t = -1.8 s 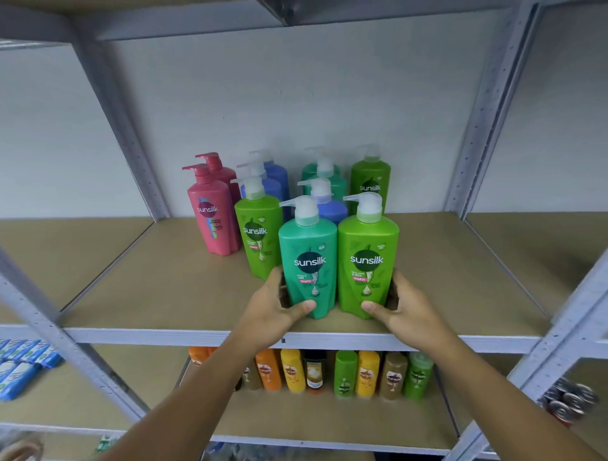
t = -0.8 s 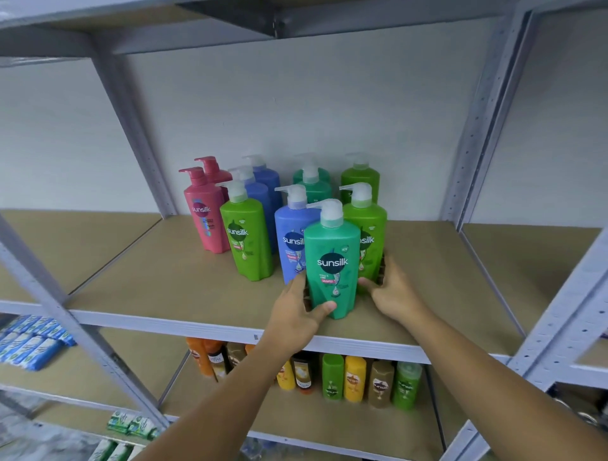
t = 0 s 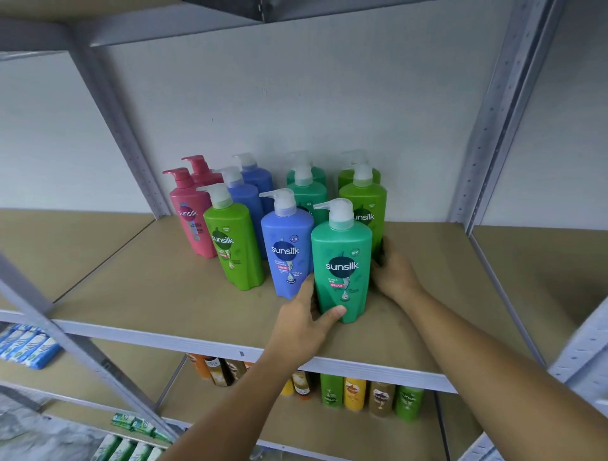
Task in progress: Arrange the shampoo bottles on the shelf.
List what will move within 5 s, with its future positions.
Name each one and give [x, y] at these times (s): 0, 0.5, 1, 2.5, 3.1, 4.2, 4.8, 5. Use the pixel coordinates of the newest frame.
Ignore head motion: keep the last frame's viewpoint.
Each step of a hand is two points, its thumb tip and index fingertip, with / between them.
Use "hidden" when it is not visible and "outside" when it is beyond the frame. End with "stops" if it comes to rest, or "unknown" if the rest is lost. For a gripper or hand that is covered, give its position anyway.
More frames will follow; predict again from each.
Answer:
teal Sunsilk pump bottle: [342, 268] [340, 272] [285, 291] [288, 248] [284, 241] stops
blue Sunsilk pump bottle: [288, 251] [288, 251] [288, 251] [335, 261] [332, 256] stops
lime green Sunsilk pump bottle: [234, 243] [234, 243] [234, 243] [234, 243] [234, 243] [234, 243] [234, 260] [246, 275]
left hand: [345, 307]/[325, 277] [335, 312]/[324, 289] [302, 326]/[278, 288] [297, 284]/[283, 256] [282, 308]/[279, 286] [217, 292]/[213, 265] [223, 295]/[225, 275] [233, 311]/[238, 297]
right hand: [361, 259]/[367, 242] [351, 307]/[355, 277] [326, 299]/[318, 289] [338, 291]/[353, 260] [344, 327]/[360, 307] [228, 284]/[256, 252] [227, 293]/[253, 264] [240, 308]/[264, 277]

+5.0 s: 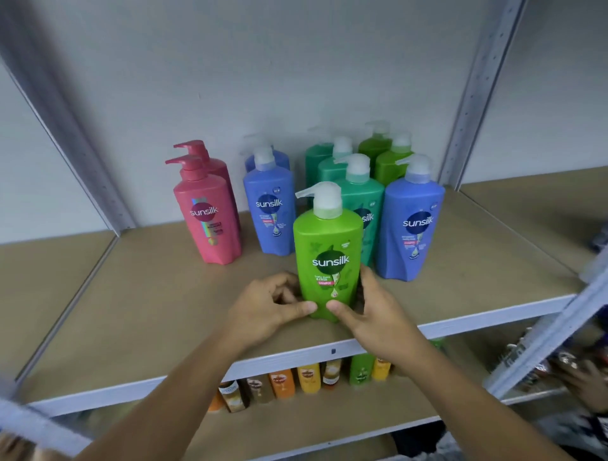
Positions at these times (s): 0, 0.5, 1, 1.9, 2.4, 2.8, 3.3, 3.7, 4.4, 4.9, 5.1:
teal Sunsilk pump bottle: [362, 211] [362, 211] [362, 211] [362, 211] [362, 211] [362, 211] [362, 211] [349, 213] [355, 217] stops
blue Sunsilk pump bottle: [411, 225] [411, 225] [411, 225] [416, 222] [409, 235] [396, 243] [400, 250] [392, 249] [382, 250] [326, 255] [304, 252]
lime green Sunsilk pump bottle: [329, 261] [437, 261] [467, 235] [443, 207] [427, 210] [418, 210] stops
left hand: [315, 308]/[308, 292] [417, 308]/[405, 289] [398, 275]/[390, 274] [447, 254]/[381, 232] [439, 272]/[374, 242] [427, 281]/[362, 252] [347, 271]/[332, 251] [351, 261]/[337, 227] [332, 288]/[315, 270] [285, 304]/[268, 280] [261, 301]/[249, 276]
right hand: [327, 301]/[340, 261] [433, 304]/[437, 270] [462, 277]/[466, 250] [440, 241]/[435, 219] [428, 249]/[428, 219] [424, 252]/[420, 226] [405, 295]/[408, 251] [401, 289]/[399, 256] [389, 293]/[385, 259] [335, 297]/[334, 262] [316, 294]/[315, 261]

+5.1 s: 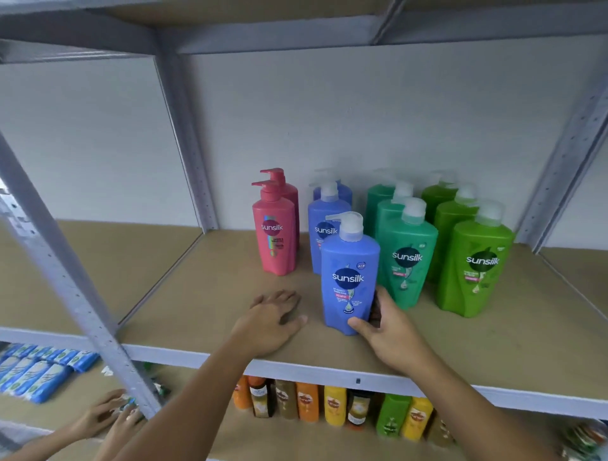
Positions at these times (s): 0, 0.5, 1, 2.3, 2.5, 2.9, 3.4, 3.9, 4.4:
blue Sunsilk pump bottle: [349, 280] [332, 267] [332, 266] [329, 258] stops
left hand: [303, 315]/[298, 291] [291, 305]/[291, 283] [291, 305]/[294, 289] [314, 293]/[309, 292] [310, 304]/[310, 296] [374, 324]/[370, 285] [400, 296]/[382, 262] [396, 294]/[382, 264] [445, 341]/[435, 323]
right hand: [353, 322]/[359, 291] [333, 307]/[340, 277] [332, 309]/[344, 275] [332, 301]/[342, 289] [351, 307]/[362, 292] [403, 305]/[433, 284] [418, 304]/[425, 279] [440, 300]/[441, 278] [466, 302]/[497, 274]

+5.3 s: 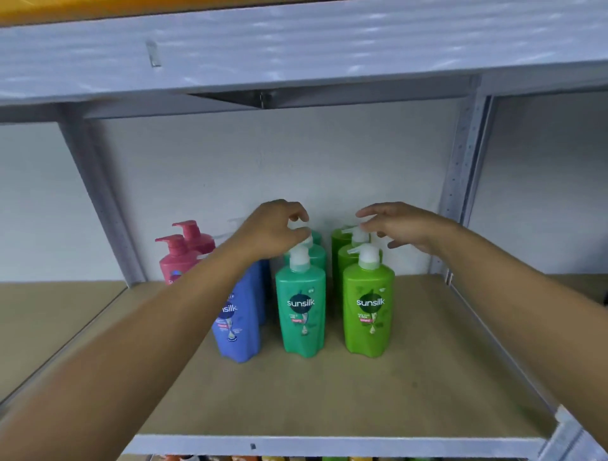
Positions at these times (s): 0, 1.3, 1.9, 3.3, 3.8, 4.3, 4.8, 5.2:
lime green Sunsilk pump bottle: [369, 307] [369, 307] [369, 307] [369, 307] [369, 307] [369, 307] [356, 307] [354, 307]
teal Sunsilk pump bottle: [314, 258] [299, 259] [301, 256] [309, 257] stops
left hand: [307, 231]/[306, 221] [304, 242]/[306, 233] [311, 226]/[312, 220] [326, 239]/[333, 226] [319, 244]/[326, 230] [300, 271]/[307, 251] [295, 272]/[305, 252] [280, 267]/[287, 242]
right hand: [361, 226]/[355, 216] [332, 234]/[338, 235] [347, 220]/[344, 220] [368, 258]/[359, 237] [375, 260]/[353, 244] [347, 253]/[340, 235] [349, 267]/[342, 249] [318, 274]/[310, 251]

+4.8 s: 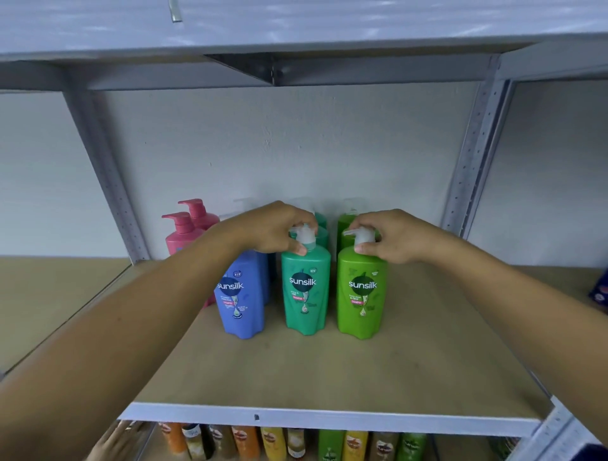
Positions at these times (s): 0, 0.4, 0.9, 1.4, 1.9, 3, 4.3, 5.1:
blue Sunsilk pump bottle: [239, 292] [239, 292] [239, 292] [250, 287] [259, 285] stops
pink Sunsilk pump bottle: [186, 247] [186, 247] [186, 247] [186, 247] [186, 247] [207, 263] [219, 257] [219, 257]
left hand: [302, 252]/[313, 233] [288, 246]/[296, 222] [174, 283]/[179, 270] [175, 342]/[182, 321] [169, 339]/[178, 318] [201, 301]/[186, 281] [134, 439]/[141, 402] outside
right hand: [356, 249]/[350, 232] [326, 253]/[319, 231] [240, 300]/[255, 273] [227, 327]/[253, 290] [218, 356]/[249, 336] [166, 344]/[187, 316] [153, 437]/[170, 394] outside

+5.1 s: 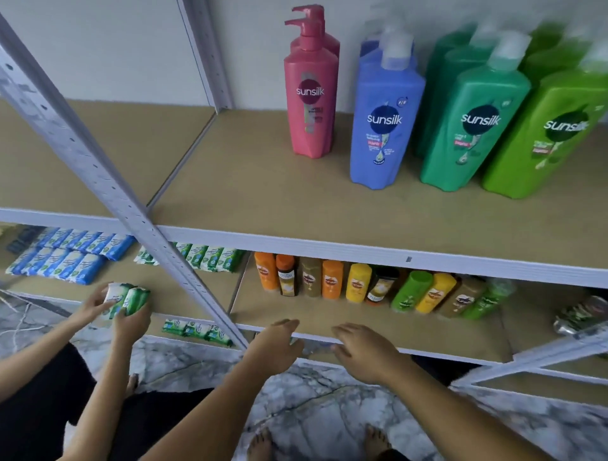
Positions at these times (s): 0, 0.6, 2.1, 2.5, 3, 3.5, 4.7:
orange Sunsilk conditioner bottle: [267, 271] [267, 271] [267, 271] [267, 271] [267, 271] [266, 273] [318, 303]
black Safi Shayla bottle with orange cap: [286, 275] [286, 275] [286, 275] [286, 275] [286, 275] [286, 277] [340, 307]
left hand: [302, 338]/[295, 318] [298, 324]/[293, 315] [299, 330]/[292, 322] [292, 331]/[284, 324] [275, 311]/[268, 298] [276, 294]/[263, 274] [327, 325]/[312, 314]
right hand: [334, 343]/[336, 330] [321, 333]/[326, 322] [315, 334]/[315, 321] [311, 333]/[312, 317] [290, 317]/[295, 297] [283, 295]/[296, 279] [333, 323]/[343, 312]

